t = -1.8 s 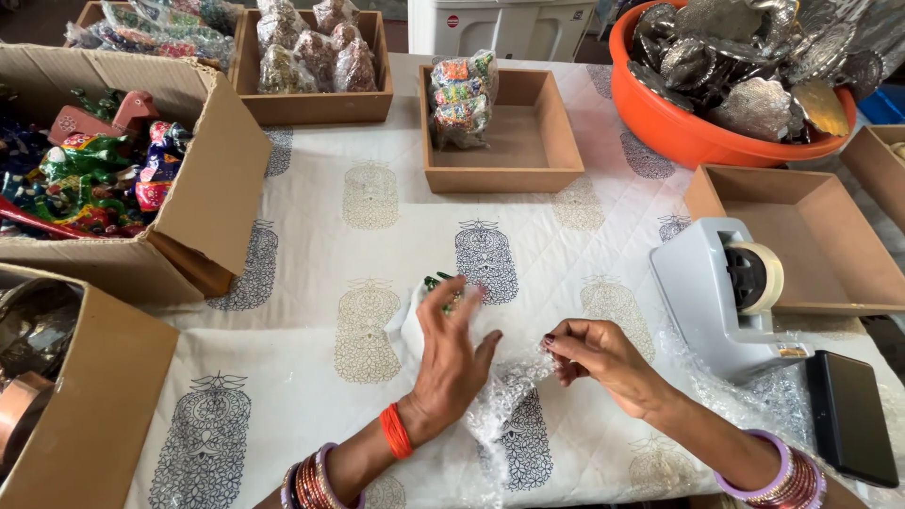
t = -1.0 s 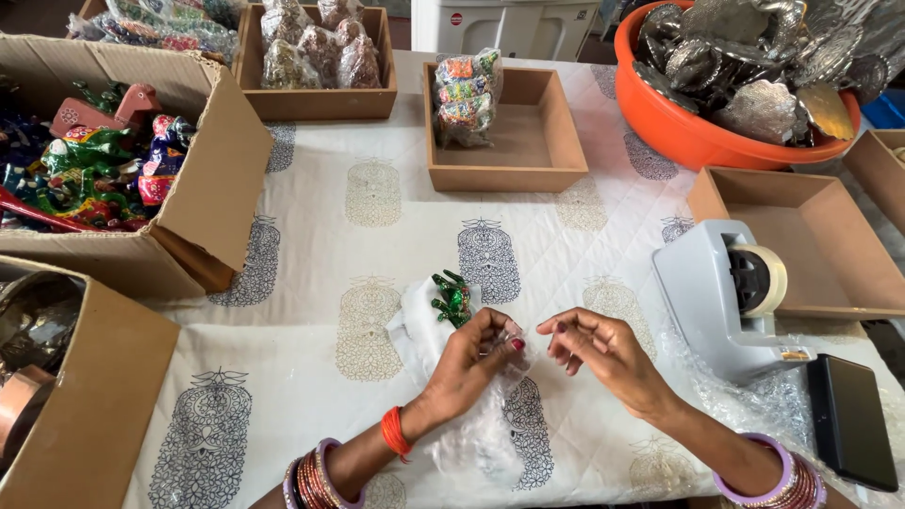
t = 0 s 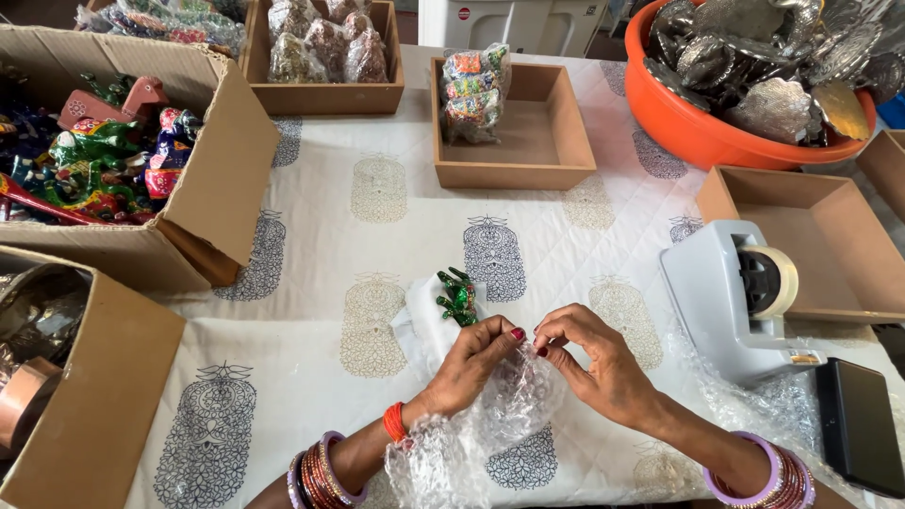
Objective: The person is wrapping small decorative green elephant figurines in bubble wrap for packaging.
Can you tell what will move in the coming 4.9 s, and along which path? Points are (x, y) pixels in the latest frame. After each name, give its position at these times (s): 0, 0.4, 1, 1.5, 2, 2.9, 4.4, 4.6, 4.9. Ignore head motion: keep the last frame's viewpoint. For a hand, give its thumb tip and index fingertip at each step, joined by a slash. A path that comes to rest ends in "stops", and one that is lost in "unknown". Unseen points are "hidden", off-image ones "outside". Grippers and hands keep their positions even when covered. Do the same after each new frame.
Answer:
clear bubble wrap sheet: (481, 424) (486, 420) (485, 426) (483, 416) (488, 408) (461, 336) (466, 359) (462, 361) (461, 391)
left hand: (515, 332)/(524, 349) (515, 329)/(511, 351) (481, 318)/(486, 328) (494, 327)/(498, 338) (486, 310)/(496, 315) (453, 232)/(455, 243) (532, 318)/(525, 307) (528, 319)/(522, 307) (534, 360)/(533, 347)
right hand: (542, 356)/(539, 345) (546, 362)/(541, 353) (612, 392)/(614, 385) (680, 475)/(685, 470) (696, 416)/(694, 374) (512, 276)/(514, 250) (533, 289)/(538, 285) (535, 284)/(537, 281) (595, 229)/(595, 225)

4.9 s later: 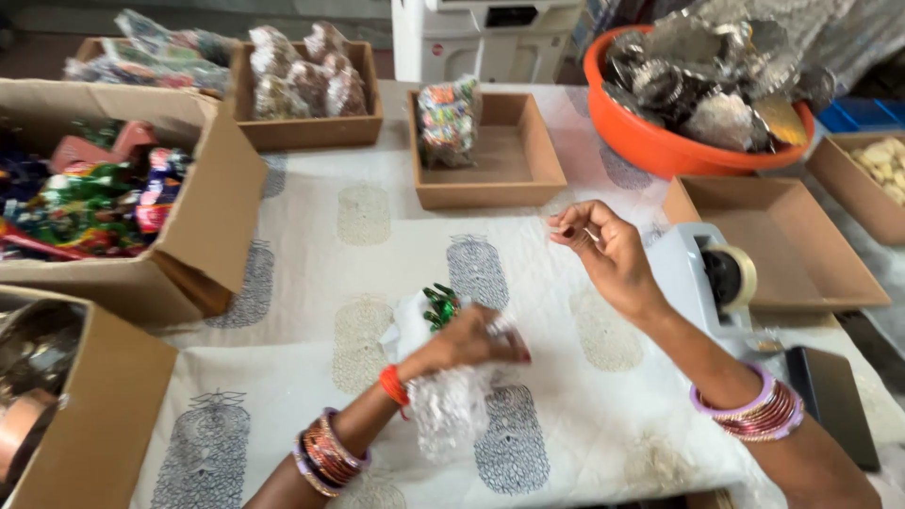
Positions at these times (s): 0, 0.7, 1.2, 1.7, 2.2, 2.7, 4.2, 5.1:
clear bubble wrap sheet: (452, 399) (465, 361) (480, 355) (464, 317) (484, 310) (490, 315) (465, 302) (450, 342)
left hand: (520, 362)/(519, 351) (486, 295)/(491, 293) (483, 271)/(491, 272) (459, 235)/(470, 240) (451, 240)/(465, 239) (448, 235)/(459, 247) (421, 230)/(427, 246) (452, 254)/(446, 279)
right hand: (564, 234)/(564, 230) (674, 492)/(669, 479) (685, 452)/(655, 409) (500, 266)/(499, 233) (505, 227)/(502, 227) (528, 203)/(540, 172) (508, 240)/(518, 211) (507, 278)/(487, 272)

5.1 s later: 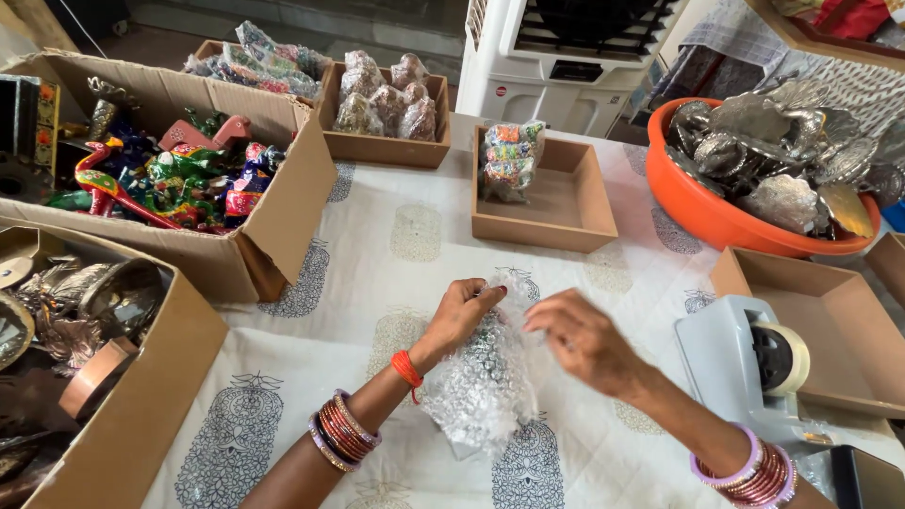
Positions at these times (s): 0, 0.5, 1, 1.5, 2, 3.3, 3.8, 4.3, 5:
clear bubble wrap sheet: (485, 375) (504, 375) (507, 374) (513, 369) (523, 366) (521, 370) (519, 373) (529, 370) (525, 366)
left hand: (501, 290)/(491, 313) (529, 337)/(533, 296) (526, 332)/(524, 305) (519, 311)/(528, 309) (525, 315)/(533, 312) (528, 321)/(531, 309) (525, 311)/(525, 308) (527, 310)/(531, 311) (515, 302)/(517, 307)
right hand: (554, 322)/(537, 313) (548, 309)/(536, 285) (545, 327)/(540, 306) (546, 317)/(544, 299) (544, 314)/(546, 294) (544, 310)/(544, 299) (543, 308)/(543, 301) (549, 299)/(544, 303) (551, 304)/(543, 290)

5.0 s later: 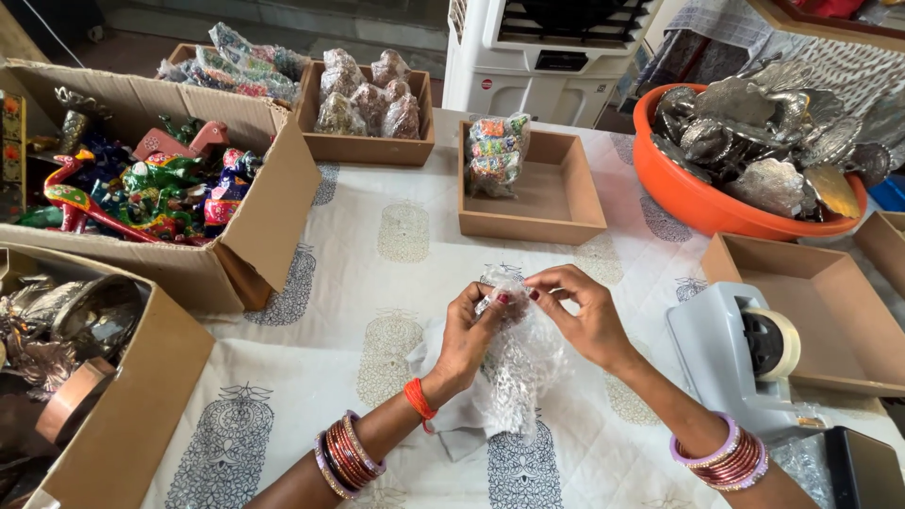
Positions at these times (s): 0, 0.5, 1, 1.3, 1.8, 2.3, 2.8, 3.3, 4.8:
clear bubble wrap sheet: (515, 361) (518, 368) (506, 371) (503, 367) (513, 373) (511, 362) (489, 383) (493, 392) (496, 389)
left hand: (503, 297)/(505, 302) (510, 307)/(518, 306) (502, 305)/(513, 315) (516, 304)/(518, 315) (513, 299)/(516, 312) (503, 291)/(506, 306) (495, 304)/(499, 316) (498, 319)/(502, 329) (504, 330)/(516, 310)
right hand: (538, 297)/(530, 283) (537, 307)/(515, 299) (543, 310)/(524, 305) (537, 316)/(528, 307) (544, 308)/(533, 311) (549, 315)/(547, 327) (643, 409)/(639, 404) outside (547, 325)/(540, 285)

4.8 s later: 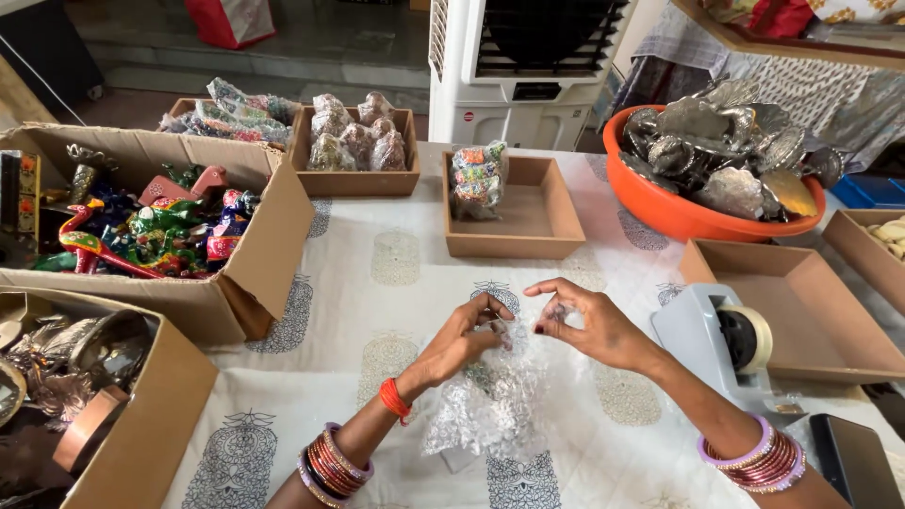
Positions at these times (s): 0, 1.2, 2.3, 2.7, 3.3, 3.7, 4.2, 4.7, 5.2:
clear bubble wrap sheet: (492, 396) (529, 345) (346, 344) (416, 374) (409, 392) (392, 379) (411, 329) (456, 332) (430, 330)
green elephant figurine: hidden (458, 366) (458, 366) (458, 366) (461, 360) (453, 366) (481, 336) (509, 313) (505, 301)
pale grey cloth: (452, 438) (452, 438) (424, 401) (399, 449) (425, 436) stops
left hand: (496, 339)/(506, 320) (464, 331)/(456, 321) (386, 259)/(409, 250) (435, 277)/(445, 280) (425, 281)/(426, 308) (421, 252)/(425, 273) (434, 214)/(440, 238) (451, 245)/(458, 248) (435, 255)/(440, 263)
right hand: (536, 332)/(527, 295) (573, 281)/(570, 262) (469, 448)/(457, 419) (420, 460)/(389, 447) (459, 400)/(449, 369) (453, 398)/(455, 381) (472, 356)/(480, 345) (526, 329)/(511, 304) (511, 330)/(514, 304)

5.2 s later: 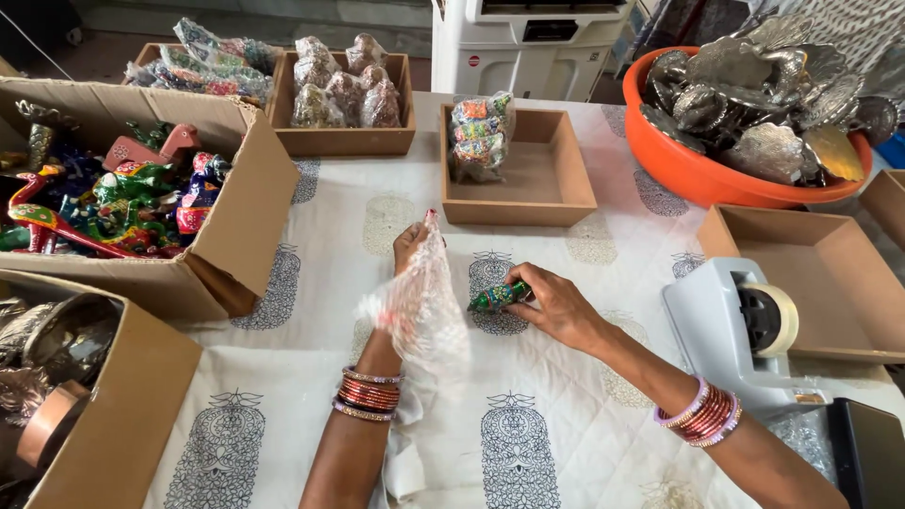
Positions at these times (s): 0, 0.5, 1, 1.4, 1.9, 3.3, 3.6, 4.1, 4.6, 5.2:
clear bubble wrap sheet: (424, 304) (435, 316) (475, 309) (501, 342) (533, 314) (507, 313) (515, 324) (520, 326) (528, 315) (531, 298)
green elephant figurine: (499, 297) (496, 298) (504, 304) (504, 304) (504, 304) (504, 304) (504, 304) (514, 296) (522, 290) (516, 281)
left hand: (429, 225)/(434, 233) (444, 215)/(445, 224) (463, 210)/(451, 222) (502, 229)/(485, 220) (487, 265)/(478, 226) (479, 231)/(472, 209) (497, 236)/(502, 227) (529, 276)/(525, 261) (508, 299)/(505, 279) (500, 297)/(501, 271)
right hand: (508, 312)/(513, 283) (521, 290)/(506, 270) (526, 270)/(506, 249) (517, 304)/(499, 283) (537, 279)/(529, 259) (539, 299)/(527, 256) (533, 301)/(524, 255) (548, 284)/(532, 255) (551, 290)/(532, 263) (583, 224)/(566, 217)

